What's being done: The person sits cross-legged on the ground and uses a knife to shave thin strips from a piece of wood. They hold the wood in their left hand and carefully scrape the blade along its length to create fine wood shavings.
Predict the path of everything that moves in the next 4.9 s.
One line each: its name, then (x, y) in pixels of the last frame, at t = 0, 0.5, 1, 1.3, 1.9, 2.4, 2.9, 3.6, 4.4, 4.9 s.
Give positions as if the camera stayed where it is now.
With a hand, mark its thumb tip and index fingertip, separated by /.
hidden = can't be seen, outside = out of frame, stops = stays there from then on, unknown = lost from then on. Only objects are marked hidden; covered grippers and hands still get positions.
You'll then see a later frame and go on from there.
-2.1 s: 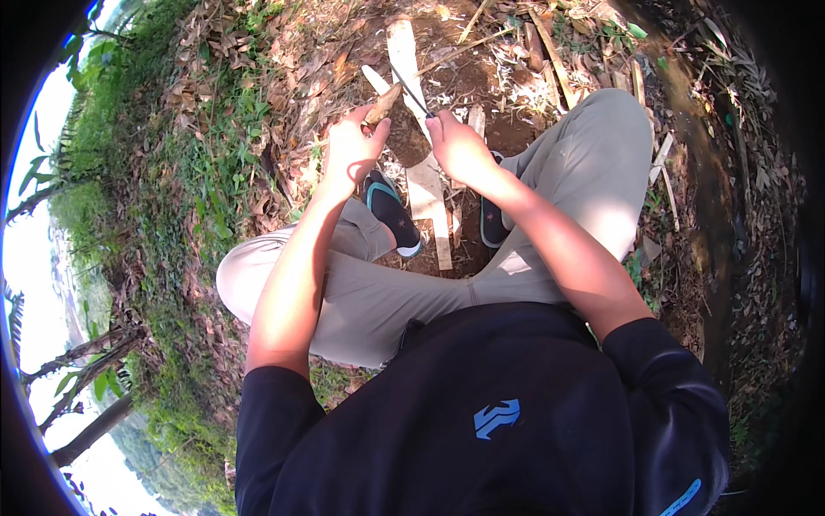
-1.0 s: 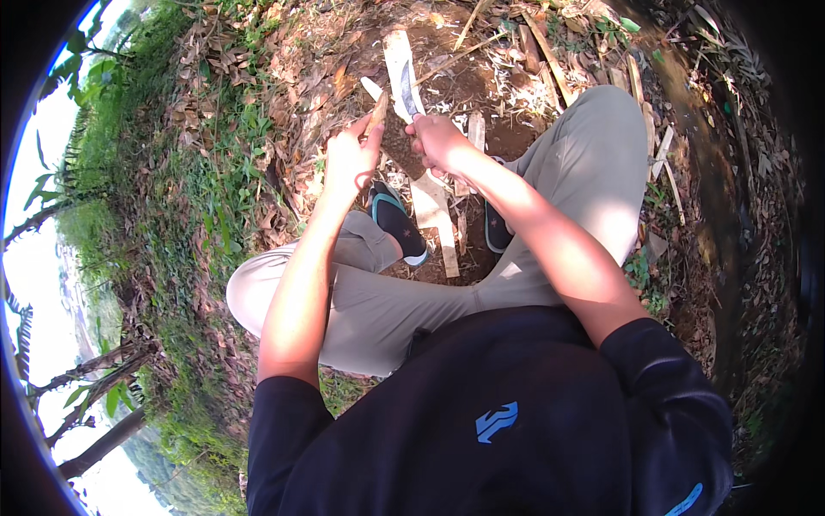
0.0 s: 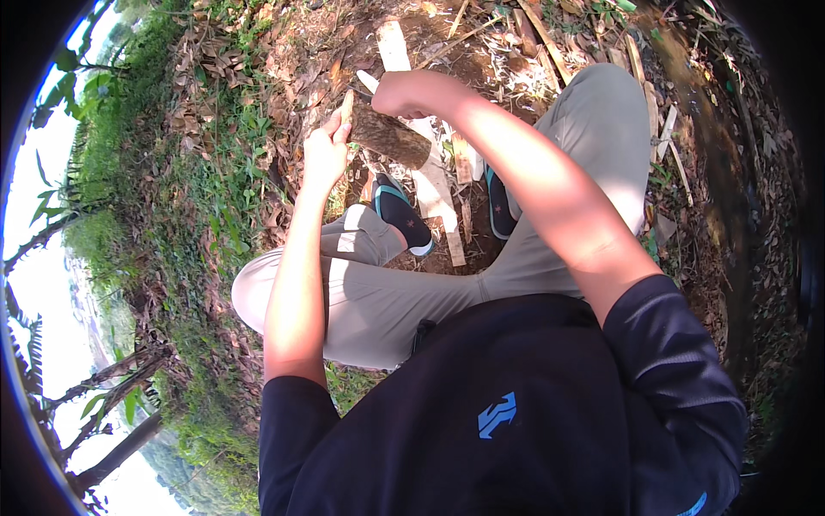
bark-covered wood slab: (383, 133) (375, 133) (385, 137) (391, 140) (388, 139) (399, 144) (393, 137) (353, 111) (390, 108) (442, 90)
curved knife with wooden handle: (370, 97) (381, 94) (389, 102) (392, 107) (387, 105) (391, 102) (416, 93) (434, 52) (417, 44) (504, 35)
left hand: (346, 124)/(338, 112) (336, 124)/(335, 107) (348, 126)/(348, 107) (377, 125)/(359, 110) (378, 125)/(361, 111) (396, 136)/(379, 121) (382, 120)/(366, 103) (342, 99)/(306, 87) (354, 97)/(322, 94) (421, 140)/(393, 109)
right hand: (394, 107)/(407, 118) (388, 107)/(396, 123) (409, 110)/(412, 127) (410, 117)/(418, 134) (399, 111)/(414, 134) (409, 124)/(422, 131) (433, 102)/(445, 115) (441, 73)/(461, 84) (397, 109)/(427, 85) (451, 43)/(463, 52)

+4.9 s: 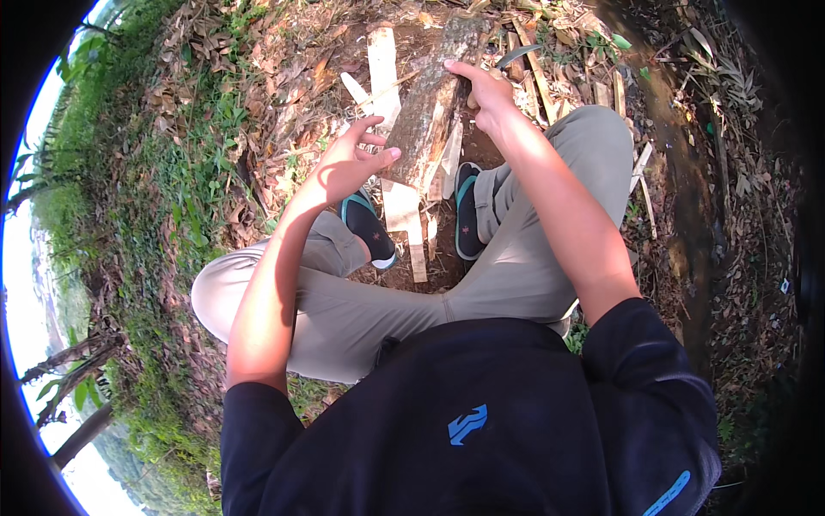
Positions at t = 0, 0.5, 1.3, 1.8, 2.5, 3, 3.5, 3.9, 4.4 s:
bark-covered wood slab: (432, 106) (430, 111) (367, 173) (369, 173) (381, 188) (385, 184) (369, 179) (372, 178) (382, 193)
curved knife with wooden handle: (505, 61) (505, 81) (427, 156) (415, 178) (419, 189) stops
left hand: (405, 155)/(380, 118) (398, 171)/(419, 129) (346, 187)/(340, 170) (351, 185)/(351, 159) (368, 207)/(375, 182) (372, 200)/(384, 176) (357, 194)/(372, 171) (359, 193)/(375, 172) (363, 211)/(383, 185)
right hand: (451, 59)/(460, 71) (449, 70)/(450, 75) (426, 142)/(428, 163) (431, 186)/(433, 185) (433, 214)/(434, 211) (430, 225)/(435, 209) (426, 207)/(429, 210) (435, 212)/(434, 208) (432, 216)/(434, 208)

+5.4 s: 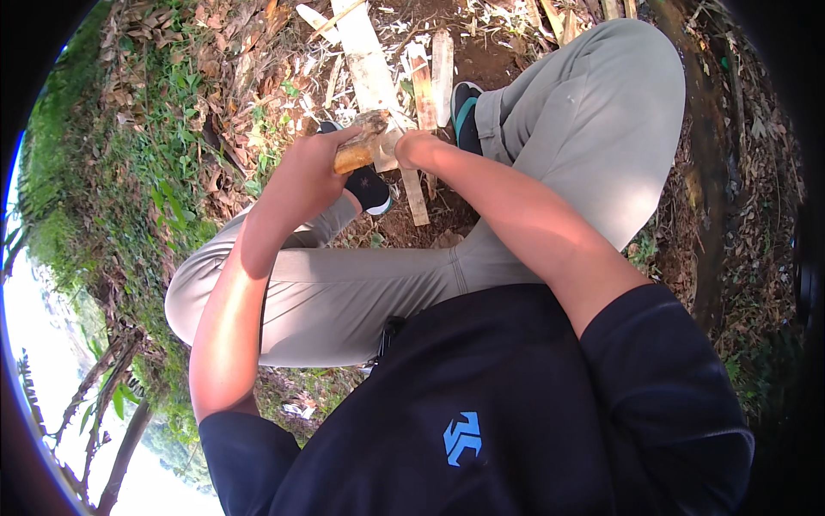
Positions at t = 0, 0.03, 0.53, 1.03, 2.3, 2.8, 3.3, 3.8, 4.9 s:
bark-covered wood slab: (361, 142) (361, 142) (361, 144) (361, 140) (348, 120) (352, 116) (342, 127) (341, 135) (346, 142)
left hand: (344, 168)/(356, 135) (345, 168)/(357, 135) (349, 165)/(362, 132) (348, 166)/(360, 131) (331, 138)/(330, 116) (341, 131)/(337, 114) (331, 141)/(328, 121) (309, 157)/(336, 123) (318, 165)/(348, 128)
right hand: (416, 161)/(413, 158) (415, 161)/(413, 157) (395, 163)/(403, 153) (415, 156)/(413, 151) (370, 156)/(369, 146) (378, 160)/(384, 144) (416, 143)/(413, 140) (426, 149)/(418, 146) (417, 146)/(413, 147)

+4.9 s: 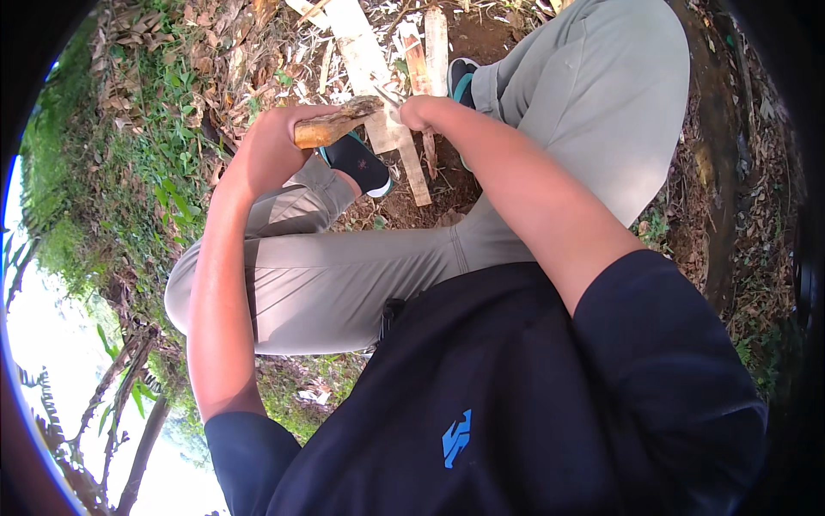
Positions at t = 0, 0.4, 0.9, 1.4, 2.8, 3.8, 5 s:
bark-covered wood slab: (335, 124) (332, 121) (328, 117) (330, 112) (325, 121) (309, 112) (333, 100)
curved knife with wooden handle: (391, 101) (391, 109) (392, 112) hidden (394, 89) (388, 113) (375, 19)
left hand: (308, 150)/(336, 109) (307, 143)/(334, 107) (301, 140)/(332, 103) (299, 137)/(332, 99) (305, 142)/(302, 112) (294, 129)/(285, 104) (304, 101)/(300, 61)
right hand: (416, 125)/(412, 125) (426, 138)/(427, 139) (404, 144)/(405, 139) (394, 133)/(397, 131) (416, 96)/(442, 113) (414, 122)/(434, 137) (364, 67)/(397, 74)

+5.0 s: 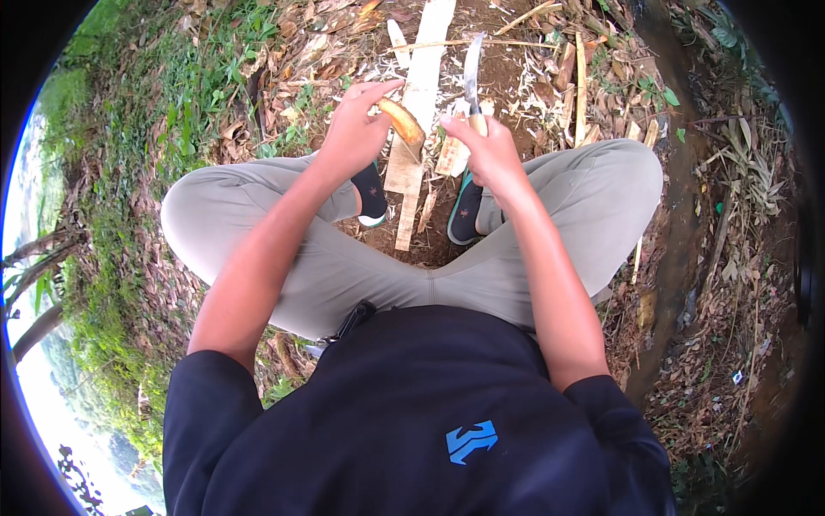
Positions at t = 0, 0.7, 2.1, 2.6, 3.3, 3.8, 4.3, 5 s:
bark-covered wood slab: (405, 128) (413, 120) (417, 119) (409, 113) (399, 104) (400, 104) (404, 109) (403, 113)
curved knife with wooden handle: (472, 93) (461, 82) (449, 155) (440, 152) (429, 133) (429, 132) (432, 140) (435, 142)
left hand: (385, 115)/(401, 85) (414, 114)/(389, 92) (417, 106)/(390, 91) (403, 107)/(377, 91) (394, 103)/(369, 94) (394, 104)/(368, 89) (396, 110)/(372, 94) (400, 114)/(371, 93)
right hand: (447, 120)/(458, 137) (431, 129)/(450, 121) (461, 181)/(465, 198) (448, 174)/(461, 191) (441, 157)/(459, 171) (440, 153)/(446, 170) (446, 164)/(458, 180) (444, 165)/(460, 180)

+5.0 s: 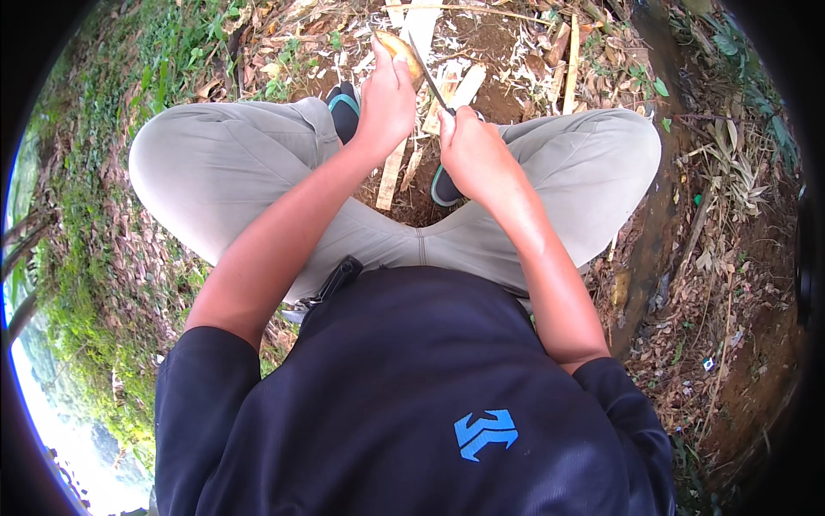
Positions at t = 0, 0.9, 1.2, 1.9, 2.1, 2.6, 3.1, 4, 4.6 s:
bark-covered wood slab: (402, 59) (403, 67) (407, 77) (401, 73) (400, 74) (401, 73) (405, 77) (388, 91) (384, 95)
curved knife with wooden handle: (436, 90) (435, 99) (461, 121) (439, 140) (438, 139) (437, 139) (461, 129) (508, 106) (489, 123)
left hand: (401, 59)/(370, 38) (398, 65)/(369, 42) (393, 61)/(386, 27) (392, 61)/(393, 34) (391, 60)/(392, 35) (393, 61)/(394, 35) (392, 57)/(395, 36) (371, 100)/(373, 73) (370, 105)/(372, 78)
right hand: (444, 114)/(458, 132) (449, 127)/(447, 144) (478, 149)/(465, 172) (456, 162)/(449, 183) (456, 163)/(450, 183) (456, 162)/(449, 182) (489, 141)/(497, 155) (526, 138)/(534, 138) (510, 150)/(516, 132)

